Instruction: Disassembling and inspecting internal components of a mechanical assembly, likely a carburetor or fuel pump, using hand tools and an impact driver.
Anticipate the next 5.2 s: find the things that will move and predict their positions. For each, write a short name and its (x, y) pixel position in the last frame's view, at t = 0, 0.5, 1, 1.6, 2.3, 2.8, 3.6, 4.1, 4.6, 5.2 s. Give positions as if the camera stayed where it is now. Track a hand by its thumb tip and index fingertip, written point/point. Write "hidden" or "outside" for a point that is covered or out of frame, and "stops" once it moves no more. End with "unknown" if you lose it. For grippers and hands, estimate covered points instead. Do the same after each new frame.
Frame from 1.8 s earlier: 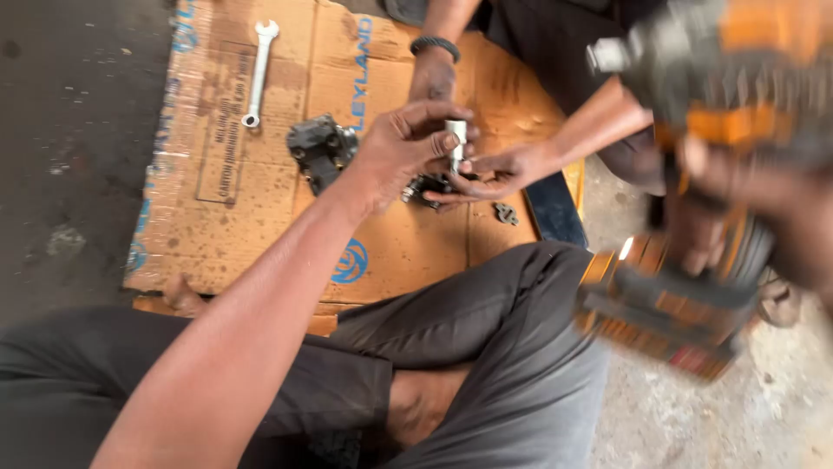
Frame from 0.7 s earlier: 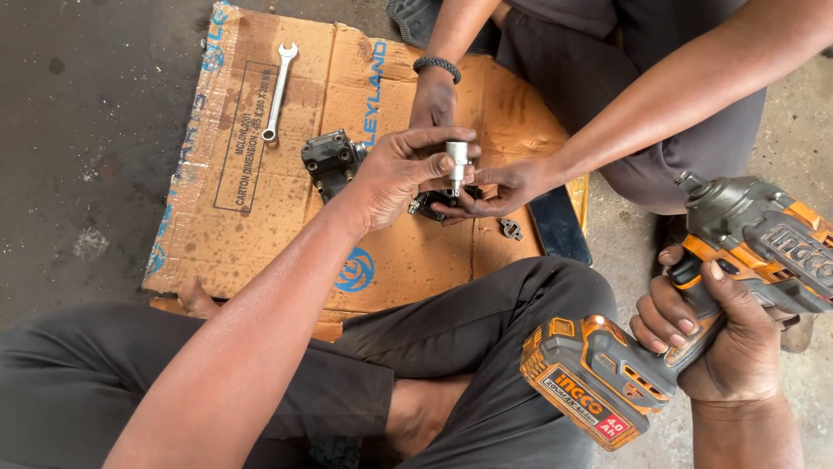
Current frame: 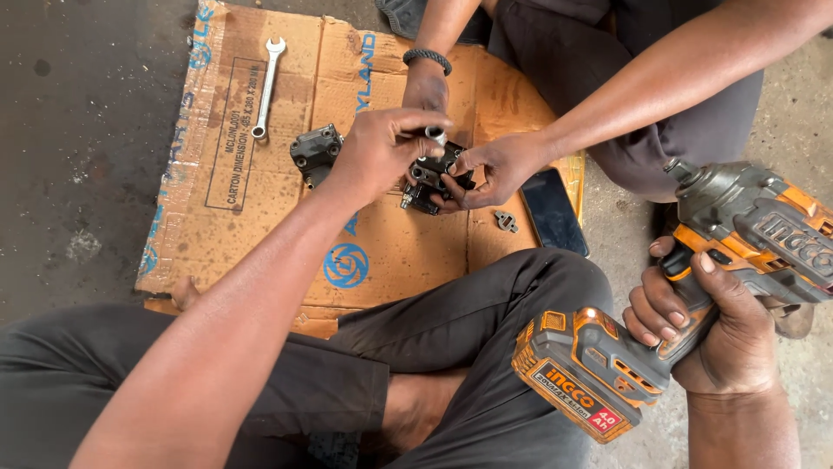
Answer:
orange and grey cordless impact driver: (698, 276) (695, 273) (693, 277) (690, 280) (676, 293) (675, 304) (634, 288) (579, 186) (529, 96) (551, 93)
shiny silver bit socket: (435, 135) (418, 136) (363, 71) outside outside outside outside outside outside hidden
silver combination wrench: (267, 87) (267, 87) (267, 87) (267, 87) (267, 87) (269, 98) (237, 191) stops
grey metal pump with brass fittings: (318, 154) (318, 154) (318, 154) (318, 154) (344, 175) (338, 174) stops
left hand: (439, 146)/(449, 126) (419, 142)/(440, 135) (428, 155)/(442, 140) (347, 38)/outside (362, 183)/(349, 143) (279, 127)/(269, 114) (334, 172)/(315, 135) stops
right hand: (710, 256)/(666, 258) (711, 257)/(663, 257) (704, 262)/(654, 253) (703, 263)/(657, 262) (681, 269)/(636, 261) (677, 284)/(634, 274) (621, 267)/(605, 260) (559, 177)/(547, 173) (507, 107)/(522, 76) (525, 96)/(538, 68)

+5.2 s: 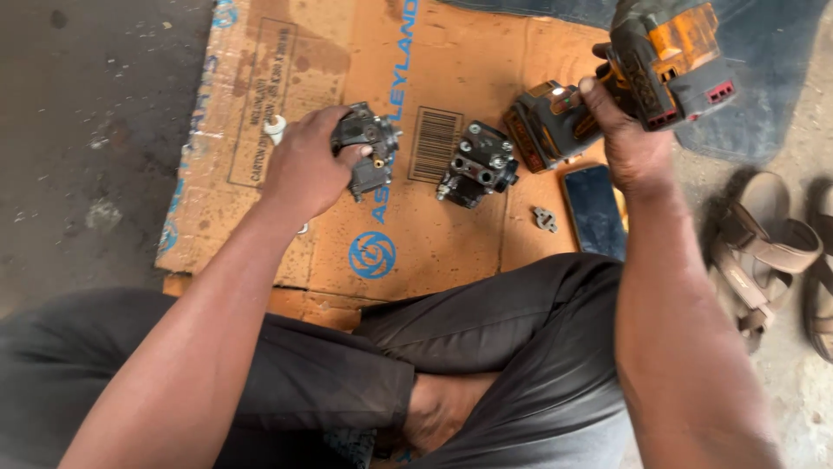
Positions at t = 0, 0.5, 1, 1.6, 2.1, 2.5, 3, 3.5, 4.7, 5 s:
grey metal pump with brass fittings: (367, 149) (365, 150) (361, 157) (341, 173) stops
left hand: (362, 152)/(345, 113) (346, 121)/(342, 114) (354, 163)/(341, 120) (308, 192)/(317, 152) (307, 198)/(325, 162) (308, 199)/(325, 166) (303, 192)/(321, 151) stops
right hand: (582, 86)/(600, 55) (567, 125)/(604, 80) (573, 173)/(592, 156) (377, 169)/(399, 181) (388, 173)/(387, 211) (395, 174)/(391, 195) (375, 184)/(395, 178) (382, 158)/(380, 191) (369, 189)/(394, 174) (376, 182)/(396, 172)

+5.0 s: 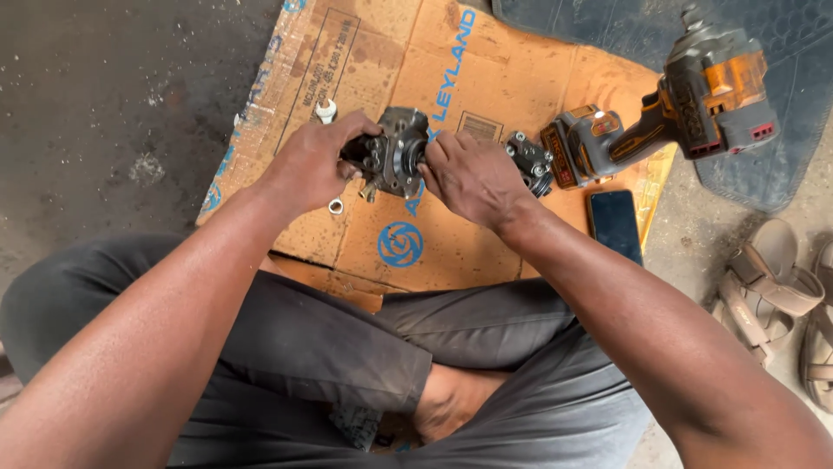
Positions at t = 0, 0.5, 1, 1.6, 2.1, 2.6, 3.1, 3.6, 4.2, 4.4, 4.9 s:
grey metal pump with brass fittings: (392, 154) (395, 149) (371, 145) (409, 144) (427, 143) (427, 143) (427, 143) (427, 143) (433, 154) (428, 150) (419, 149)
left hand: (348, 165)/(372, 129) (349, 162)/(372, 125) (345, 163)/(345, 122) (401, 153)/(396, 110) (557, 201)/(580, 127) (495, 179)/(512, 127) (481, 178)/(504, 131) (517, 181)/(541, 139) (411, 173)/(412, 108) (411, 172)/(410, 107) (397, 179)/(409, 111)
right hand: (421, 169)/(441, 161) (436, 144)/(421, 180) (540, 206)/(540, 220) (549, 186)/(546, 191) (552, 190)/(551, 190) (545, 164)/(551, 167) (534, 157)/(540, 167) (555, 162)/(549, 191) (565, 160)/(564, 146) (565, 163)/(564, 151) (540, 189)/(543, 191)

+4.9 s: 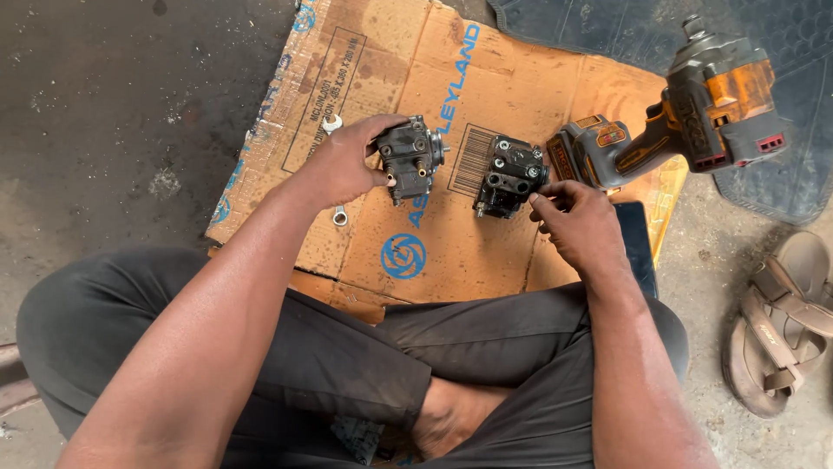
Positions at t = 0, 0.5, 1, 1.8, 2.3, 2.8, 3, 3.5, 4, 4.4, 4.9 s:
orange and grey cordless impact driver: (666, 132) (666, 132) (666, 132) (666, 132) (666, 132) (666, 132) (666, 132) (666, 132) (666, 132) (670, 119) (700, 166)
grey metal pump with brass fittings: (409, 158) (409, 153) (412, 108) (408, 87) (410, 84) (411, 72) (411, 71) (419, 152) (414, 167) stops
dull steel bit socket: hidden hidden hidden hidden outside outside outside outside (447, 26) (433, 55) (378, 150)
left hand: (392, 186)/(405, 119) (403, 187)/(403, 114) (417, 124)/(403, 64) (396, 98)/(402, 49) (395, 91)/(405, 43) (390, 51)/(402, 37) (390, 50)/(403, 37) (398, 184)/(425, 125) (452, 75)/(443, 20) (451, 58)/(435, 24) (409, 155)/(413, 129)
right hand: (534, 197)/(539, 199) (503, 212)/(513, 217) (414, 203)/(440, 131) (406, 186)/(436, 107) (406, 182)/(440, 103) (408, 161)/(443, 84) (409, 160)/(444, 81) (440, 193)/(448, 172) (608, 180)/(658, 151) (644, 106)/(660, 86) (678, 146)/(687, 163)

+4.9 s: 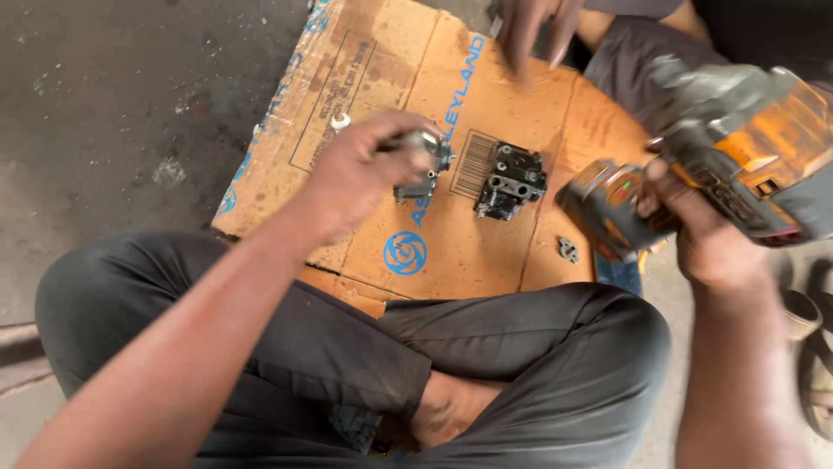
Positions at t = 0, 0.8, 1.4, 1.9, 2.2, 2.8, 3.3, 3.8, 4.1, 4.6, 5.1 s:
orange and grey cordless impact driver: (696, 176) (617, 298) (597, 292) (564, 163) (546, 156) (538, 167) (534, 168) (531, 170) (533, 142) (495, 140) (495, 142)
dull steel bit socket: (416, 143) (485, 221) hidden hidden hidden hidden hidden hidden hidden hidden hidden
left hand: (423, 155)/(428, 131) (506, 229)/(518, 195) (499, 220)/(523, 161) (467, 139)/(482, 86) (465, 147)/(461, 92) (468, 151)/(469, 84) (467, 143)/(472, 96) (467, 149)/(474, 106) (459, 120)/(466, 64) (443, 122)/(437, 64) (441, 134)/(434, 72)
right hand: (672, 159)/(680, 175) (577, 295)/(583, 289) (555, 274)/(548, 264) (505, 156)/(517, 172) (491, 158)/(516, 165) (491, 164)/(515, 163) (485, 162)/(505, 159) (487, 163)/(501, 161) (489, 137)/(503, 137) (457, 143)/(478, 146) (453, 136)/(477, 136)

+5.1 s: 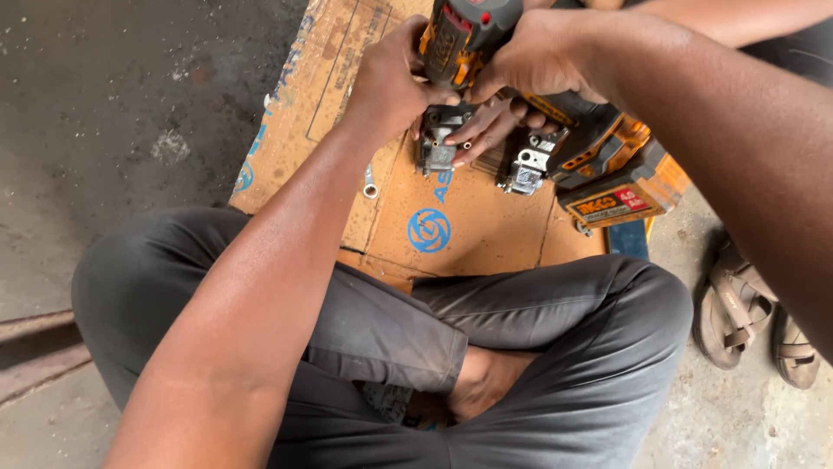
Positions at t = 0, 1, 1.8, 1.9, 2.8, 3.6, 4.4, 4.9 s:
orange and grey cordless impact driver: (536, 102) (541, 95) (570, 101) (569, 103) (571, 112) (563, 97) (533, 128) (530, 120)
left hand: (451, 101)/(446, 34) (451, 85)/(453, 29) (475, 80)/(482, 24) (478, 81)/(487, 26) (474, 80)/(483, 31) (470, 78)/(476, 30) (441, 103)/(441, 42) (443, 109)/(436, 48)
right hand: (472, 101)/(495, 102) (476, 96)/(499, 100) (503, 99)/(518, 97) (506, 103)/(522, 96) (509, 109)/(525, 106) (501, 92)/(523, 99) (467, 121)/(481, 120) (467, 120)/(488, 120)

